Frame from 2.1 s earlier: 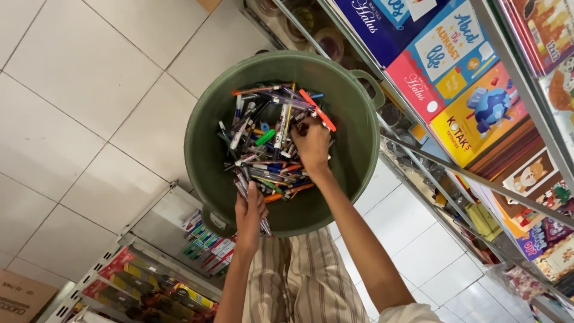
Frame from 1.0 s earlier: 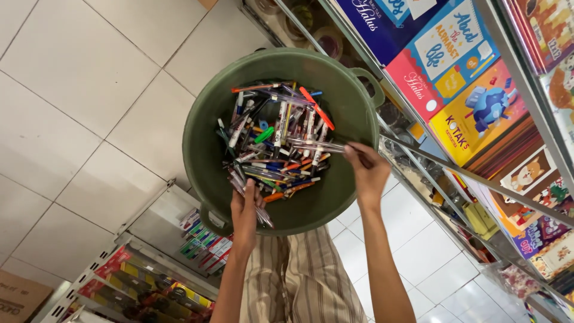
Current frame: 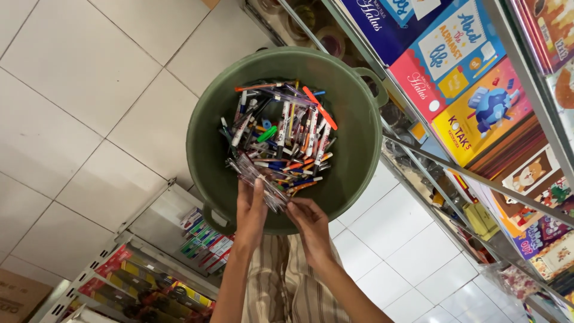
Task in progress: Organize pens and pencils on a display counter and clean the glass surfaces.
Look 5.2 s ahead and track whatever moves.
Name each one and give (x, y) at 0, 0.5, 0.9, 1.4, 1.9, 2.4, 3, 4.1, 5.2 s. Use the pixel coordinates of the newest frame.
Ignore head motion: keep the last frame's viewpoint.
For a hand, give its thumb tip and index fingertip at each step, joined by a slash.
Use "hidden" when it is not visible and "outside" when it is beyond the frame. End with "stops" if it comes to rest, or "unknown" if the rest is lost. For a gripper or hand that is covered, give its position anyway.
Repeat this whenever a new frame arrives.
bunch of clear pens with dark red caps: (261, 183) (258, 184) (243, 193) (239, 200) (245, 198) (251, 205) (249, 211) (247, 210) (246, 221)
left hand: (258, 182)/(257, 167) (259, 184)/(261, 175) (237, 181)/(246, 181) (239, 182)/(240, 195) (250, 184)/(260, 192) (264, 191)/(266, 196) (261, 193)/(258, 206) (257, 195)/(257, 204) (252, 204)/(255, 214)
right hand: (292, 206)/(291, 203) (284, 209)/(280, 200) (302, 150)/(303, 140) (288, 128)/(282, 119) (325, 162)/(324, 158) (296, 173)/(294, 164) (295, 141)/(316, 124) (304, 151)/(299, 127) (271, 161)/(266, 136)

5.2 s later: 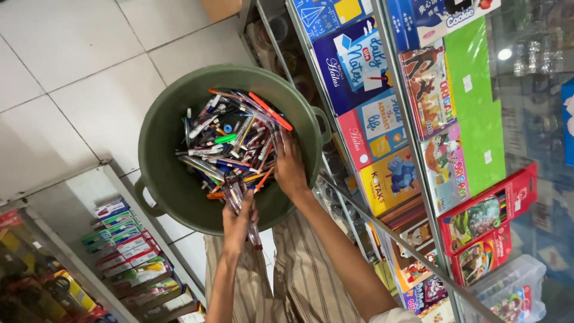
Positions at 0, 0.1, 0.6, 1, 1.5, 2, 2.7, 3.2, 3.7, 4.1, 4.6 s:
bunch of clear pens with dark red caps: (241, 208) (244, 209) (234, 207) (232, 207) (231, 208) (232, 206) (230, 200) (227, 202) (224, 198) stops
left hand: (251, 193)/(251, 204) (251, 193)/(254, 199) (240, 194)/(242, 196) (236, 193)/(238, 197) (234, 193)/(238, 194) (233, 193)/(237, 189) (231, 192)/(232, 187) (229, 194)/(231, 189) (226, 189)/(228, 185) (228, 189)/(230, 183) (223, 189)/(223, 184)
right hand: (278, 159)/(280, 133) (266, 165)/(264, 149) (261, 175)/(252, 155) (270, 157)/(268, 149) (282, 139)/(279, 129) (287, 126)/(285, 121) (231, 164)/(231, 132) (262, 132)/(255, 116) (283, 121)/(283, 109) (251, 162)/(233, 146) (254, 133)/(258, 126)

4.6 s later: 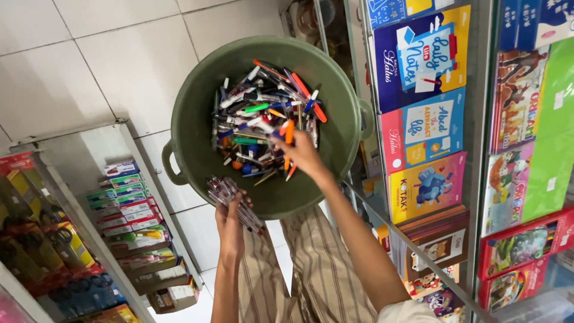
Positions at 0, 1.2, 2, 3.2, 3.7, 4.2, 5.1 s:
bunch of clear pens with dark red caps: (235, 205) (240, 209) (250, 218) outside outside hidden hidden
orange marker pen: (289, 144) (325, 144) (325, 144) hidden hidden hidden hidden
left hand: (237, 196)/(237, 191) (243, 199)/(244, 194) (251, 207)/(253, 203) unknown
right hand: (273, 143)/(275, 137) (281, 161)/(275, 152) (290, 198)/(286, 186) outside outside unknown

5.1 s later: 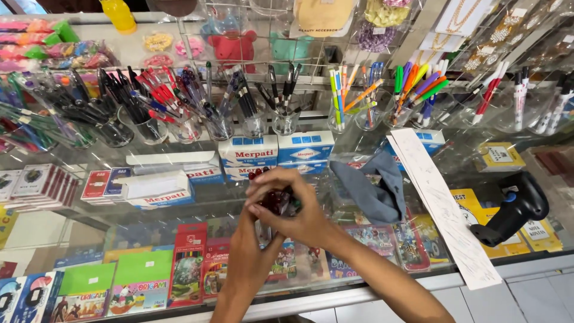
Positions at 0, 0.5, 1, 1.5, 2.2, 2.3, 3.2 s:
bunch of clear pens with dark red caps: (278, 203) (269, 208) (266, 199) (269, 216) (275, 193) (276, 194) (294, 145)
clear plastic cup of red-capped pens: (267, 229) (267, 229) (265, 227) (269, 232) (277, 219) (280, 220) (292, 171)
left hand: (287, 230)/(263, 196) (277, 225)/(250, 198) (271, 227)/(243, 199) (261, 223)/(230, 196) (303, 234)/(253, 195) (300, 235)/(258, 198) (309, 184)/(280, 155)
right hand: (254, 212)/(259, 182) (276, 210)/(249, 178) (266, 201)/(254, 176) (252, 206)/(237, 183) (404, 124)/(403, 85) (394, 138)/(397, 109) (387, 191)/(387, 166)

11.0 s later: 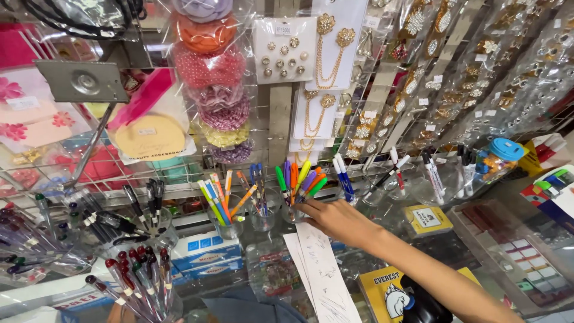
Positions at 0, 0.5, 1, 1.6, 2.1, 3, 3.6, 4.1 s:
bunch of clear pens with dark red caps: hidden hidden (146, 281) (139, 281) (152, 273) (214, 209) stops
clear plastic cup of red-capped pens: hidden hidden (163, 308) (151, 308) (166, 296) (220, 232) (226, 230) (226, 230)
clear cup of bright multicolored markers: (296, 196) (311, 190) (320, 189) stops
clear cup of blue and brown pens: (261, 206) (261, 206) (262, 209) (281, 204) (290, 203) stops
clear cup of pastel and orange pens: (225, 214) (225, 214) (225, 214) (225, 214) (229, 210) (259, 208) (260, 214) (260, 214)
right hand: (308, 223)/(297, 206) (338, 210)/(318, 196) (279, 228)/(273, 209) (302, 214)/(294, 210) (254, 244)/(222, 218) (292, 231)/(265, 210) outside outside

